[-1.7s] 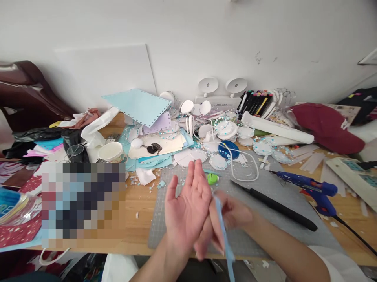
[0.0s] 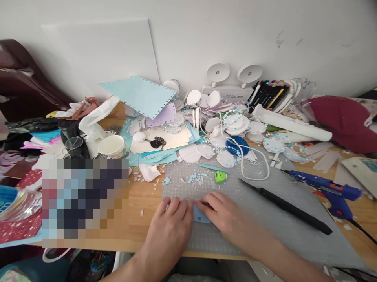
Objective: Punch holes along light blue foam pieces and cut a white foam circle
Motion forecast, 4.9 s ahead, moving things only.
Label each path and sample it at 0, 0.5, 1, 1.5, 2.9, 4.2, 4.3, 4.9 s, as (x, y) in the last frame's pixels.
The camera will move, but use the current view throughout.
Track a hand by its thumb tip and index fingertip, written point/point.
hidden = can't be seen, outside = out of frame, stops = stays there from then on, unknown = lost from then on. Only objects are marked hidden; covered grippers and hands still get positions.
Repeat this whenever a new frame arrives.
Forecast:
small light blue foam piece: (199, 213) (191, 217) (189, 223) (189, 219) (187, 220) (184, 215) stops
black craft knife: (287, 207) (287, 207) (279, 201) (240, 241) (228, 213) (285, 203) (284, 204) (293, 212)
left hand: (190, 218)/(194, 201) (199, 235)/(195, 205) (188, 239)/(197, 214) (183, 233)/(191, 207) (179, 234)/(192, 209) (178, 233)/(186, 226) (180, 233)/(186, 230) (183, 233)/(188, 230)
right hand: (206, 212)/(197, 207) (222, 240)/(202, 227) (282, 209)/(278, 194) (253, 255)/(230, 232) (237, 218)/(210, 205) (288, 212)/(284, 192) (289, 213)/(285, 195) (201, 225)/(194, 214)

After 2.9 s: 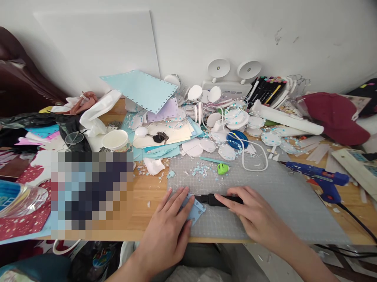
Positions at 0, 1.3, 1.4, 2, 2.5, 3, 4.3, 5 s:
small light blue foam piece: (194, 209) (190, 204) (190, 204) (190, 204) (189, 201) (169, 243) (204, 242) (188, 183)
black craft knife: (231, 201) (282, 190) (281, 192) (289, 197) stops
left hand: (186, 222)/(198, 199) (186, 221)/(193, 214) (187, 221)/(193, 218) (190, 220)/(195, 218) (192, 221)/(195, 225) (166, 244)/(166, 254) outside/(151, 265) (193, 171)/(185, 168)
right hand: (240, 206)/(214, 194) (285, 198)/(282, 180) (287, 199)/(283, 183) (207, 213)/(200, 203) (198, 198)/(192, 187) (195, 203)/(193, 205) (205, 246)/(211, 261) (217, 166)/(216, 161)

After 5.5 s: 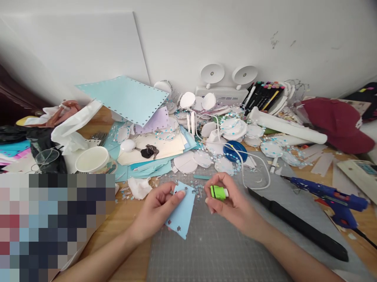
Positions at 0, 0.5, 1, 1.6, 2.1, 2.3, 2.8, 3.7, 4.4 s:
small light blue foam piece: (182, 210) (184, 209) (185, 210) (186, 214) (189, 217) (191, 219) (185, 226) (189, 217) (188, 211)
green hole punch: (219, 192) (203, 201) (204, 204) (200, 207) (200, 212) (202, 212) (198, 221) (201, 208) (204, 204)
left hand: (186, 192)/(179, 204) (182, 197)/(174, 210) (181, 201)/(175, 214) (184, 204)/(180, 214) (188, 210)/(181, 222) (188, 212)/(179, 225) (206, 246)/(193, 226) (185, 212)/(179, 226) (181, 201)/(170, 219)
right hand: (208, 198)/(212, 189) (200, 217)/(198, 198) (199, 217)/(200, 202) (197, 227)/(196, 203) (194, 226)/(196, 212) (195, 225)/(197, 214) (191, 237)/(198, 231) (198, 224)/(197, 208) (202, 207)/(198, 203)

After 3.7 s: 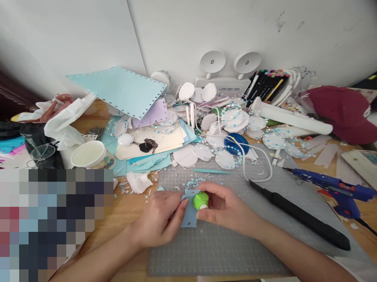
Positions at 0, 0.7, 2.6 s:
small light blue foam piece: (189, 210) (187, 204) (192, 195)
green hole punch: (201, 201) (204, 196) (203, 188)
left hand: (184, 205)/(179, 219) (180, 194)/(169, 213) (103, 166)/(95, 155)
right hand: (198, 217)/(197, 201) (202, 199)/(198, 196) (198, 195)/(198, 187)

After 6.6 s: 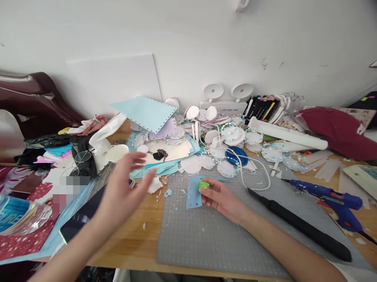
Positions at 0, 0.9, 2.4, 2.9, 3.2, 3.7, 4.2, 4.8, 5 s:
small light blue foam piece: (194, 193) (194, 197) (192, 205) (190, 208) (195, 195) (195, 199) stops
green hole punch: (204, 186) (204, 196) (203, 204) (201, 204) (205, 196) (204, 193) (207, 196) (213, 189) (214, 192)
left hand: (155, 170)/(148, 158) (193, 193)/(188, 205) (211, 223)/(196, 207) (209, 219)/(194, 211) (195, 198)/(189, 208) (194, 196)/(189, 209) (196, 192)/(188, 213) (194, 191)/(185, 209) (195, 192)/(186, 210)
right hand: (200, 189)/(200, 187) (199, 208)/(200, 193) (196, 212)/(206, 211) (194, 211)/(200, 211) (200, 205)/(204, 202) (203, 194)/(201, 195) (204, 195)/(203, 200) (212, 185)/(207, 188) (205, 192)/(205, 199)

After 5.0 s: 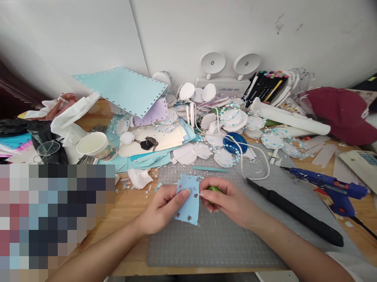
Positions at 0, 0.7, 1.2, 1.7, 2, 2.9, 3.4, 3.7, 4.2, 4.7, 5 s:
small light blue foam piece: (188, 201) (188, 202) (190, 206) (191, 213) (186, 207) (195, 203) (194, 193) (192, 199) (189, 194) (191, 192) (189, 182)
green hole punch: (213, 190) (219, 185) (216, 190) (218, 192) (215, 188) (221, 188) (215, 202) (215, 202) (221, 182) (210, 204) (217, 195)
left hand: (190, 191)/(179, 212) (190, 193)/(178, 213) (192, 197)/(181, 219) (193, 202)/(182, 222) (188, 196)/(177, 219) (190, 197)/(186, 191) (192, 203)/(186, 216) (192, 207)/(186, 224) (182, 191)/(181, 212) (184, 185)/(184, 202) (188, 185)/(184, 184)
right hand: (201, 191)/(202, 197) (202, 184)/(201, 186) (200, 194)/(203, 196) (205, 199)/(210, 203) (206, 193)/(204, 195) (207, 191)/(207, 194) (198, 202)/(200, 209) (197, 204)/(201, 212) (204, 178)/(206, 181) (195, 205)/(196, 207) (200, 192)/(203, 203)

